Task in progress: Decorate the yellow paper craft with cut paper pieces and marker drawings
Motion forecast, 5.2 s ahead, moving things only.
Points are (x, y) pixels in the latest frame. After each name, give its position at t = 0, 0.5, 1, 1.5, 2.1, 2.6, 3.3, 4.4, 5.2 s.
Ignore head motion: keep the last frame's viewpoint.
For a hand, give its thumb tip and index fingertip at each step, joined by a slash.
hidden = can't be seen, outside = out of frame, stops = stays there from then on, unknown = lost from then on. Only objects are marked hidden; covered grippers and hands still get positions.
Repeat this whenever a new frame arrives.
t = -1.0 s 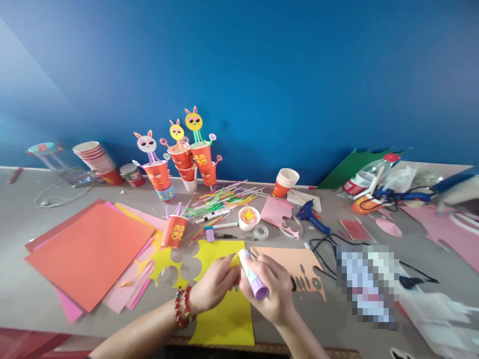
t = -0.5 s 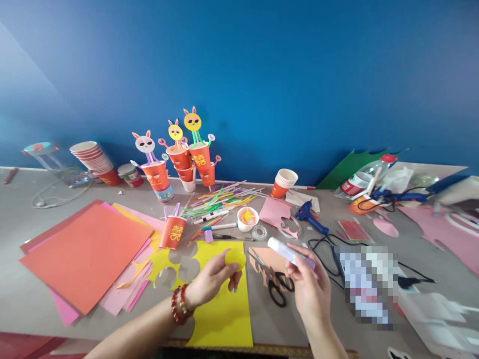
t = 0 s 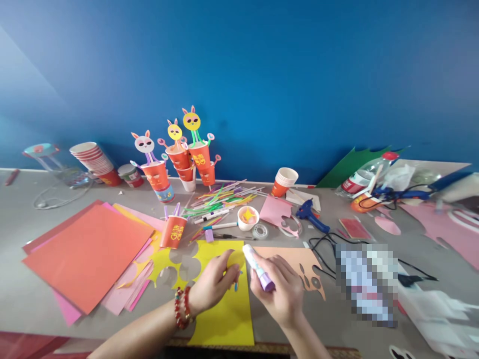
white and purple glue stick: (258, 267) (253, 275) (291, 250) (297, 242) (286, 237) (286, 238) (286, 238) (286, 238) (282, 236)
purple glue stick cap: (209, 235) (209, 235) (209, 235) (209, 235) (209, 235) (208, 236) (207, 237) (294, 229) (288, 231)
yellow paper bunny face: (237, 259) (236, 262) (235, 258) (228, 249) (227, 248) (199, 227) (189, 232) (202, 231) (202, 231)
left hand: (240, 265)/(241, 263) (241, 266)/(238, 276) (240, 262)/(238, 268) (234, 251)/(230, 258) (233, 250)/(230, 256) (206, 230)/(206, 235) (195, 234)/(195, 239) (207, 234)/(208, 241) (206, 234)/(208, 240)
right hand: (255, 267)/(251, 255) (252, 275)/(247, 264) (296, 254)/(293, 243) (295, 250)/(289, 233) (278, 240)/(284, 232) (276, 257)/(276, 256) (208, 240)/(207, 234) (292, 223)/(293, 230) (282, 232)/(287, 229)

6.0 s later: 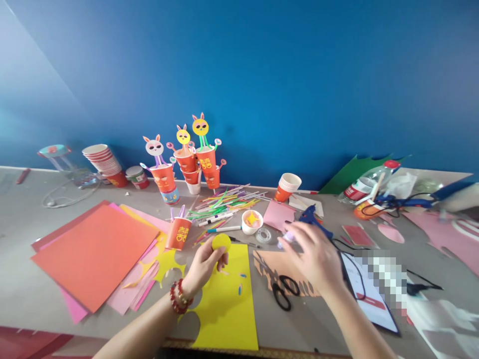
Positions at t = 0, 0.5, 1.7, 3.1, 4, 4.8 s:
yellow paper bunny face: (221, 243) (224, 248) (237, 258) (237, 265) stops
small blue paper piece: (243, 275) (241, 275) hidden (238, 251) stops
left hand: (227, 244)/(224, 255) (229, 249)/(227, 255) (233, 259)/(240, 256) (238, 264)/(229, 264) stops
right hand: (282, 238)/(280, 227) (248, 273)/(243, 275) (246, 259)/(248, 261) (239, 248)/(241, 250) stops

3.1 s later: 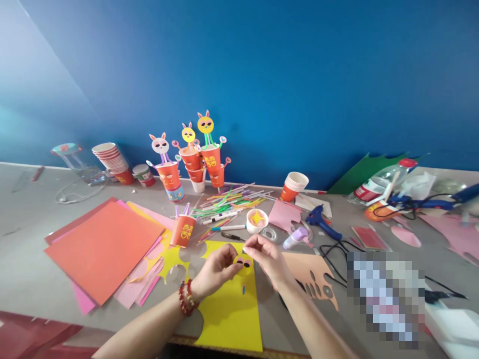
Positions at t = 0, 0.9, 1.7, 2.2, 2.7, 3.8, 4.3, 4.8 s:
yellow paper bunny face: (242, 264) (244, 266) (244, 266) (243, 265) (242, 264) (229, 244) (234, 251) (242, 258)
small blue paper piece: (243, 250) (245, 251) (244, 251) (243, 249) (242, 250) (225, 233) (231, 238) (240, 245)
small blue paper piece: (243, 290) (243, 290) (243, 290) (243, 290) (243, 290) (246, 291) (250, 247) (249, 247)
left hand: (243, 263)/(234, 263) (246, 263)/(235, 264) (245, 262)/(234, 263) (244, 262)/(234, 262) (244, 261)/(234, 261) (227, 243)/(221, 246) (234, 249)/(226, 251) (243, 255)/(232, 258)
right hand: (244, 247)/(246, 250) (245, 249)/(247, 252) (245, 248)/(246, 250) (246, 250)/(247, 254) (246, 249)/(244, 247) (253, 288)/(247, 291) (251, 245)/(254, 247) (249, 246)/(251, 247)

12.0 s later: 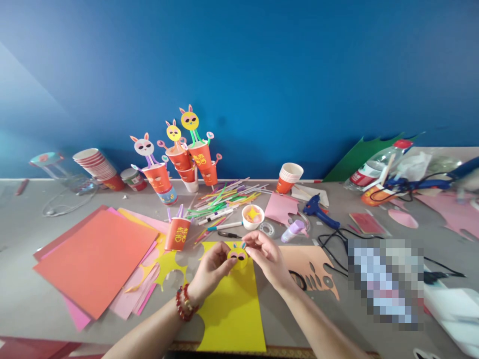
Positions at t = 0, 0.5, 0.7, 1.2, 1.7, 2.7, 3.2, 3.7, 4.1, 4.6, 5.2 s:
yellow paper bunny face: (237, 257) (232, 261) (236, 267) stops
blue hot glue gun: (317, 207) (317, 207) (317, 207) (317, 207) (317, 207) (325, 201) (317, 245) (286, 271) (282, 269) stops
left hand: (238, 257)/(230, 259) (231, 260)/(229, 263) (224, 265)/(232, 266) (222, 265)/(229, 266) (226, 262)/(232, 265) stops
right hand: (247, 246)/(244, 242) (264, 233)/(260, 236) (296, 237)/(290, 237) (356, 248)/(355, 247) (347, 217)/(348, 215) (325, 208)/(335, 208) (328, 261)/(315, 262) (295, 282)/(277, 275) (292, 279)/(280, 283) (292, 277)/(286, 284) (294, 278)/(293, 287)

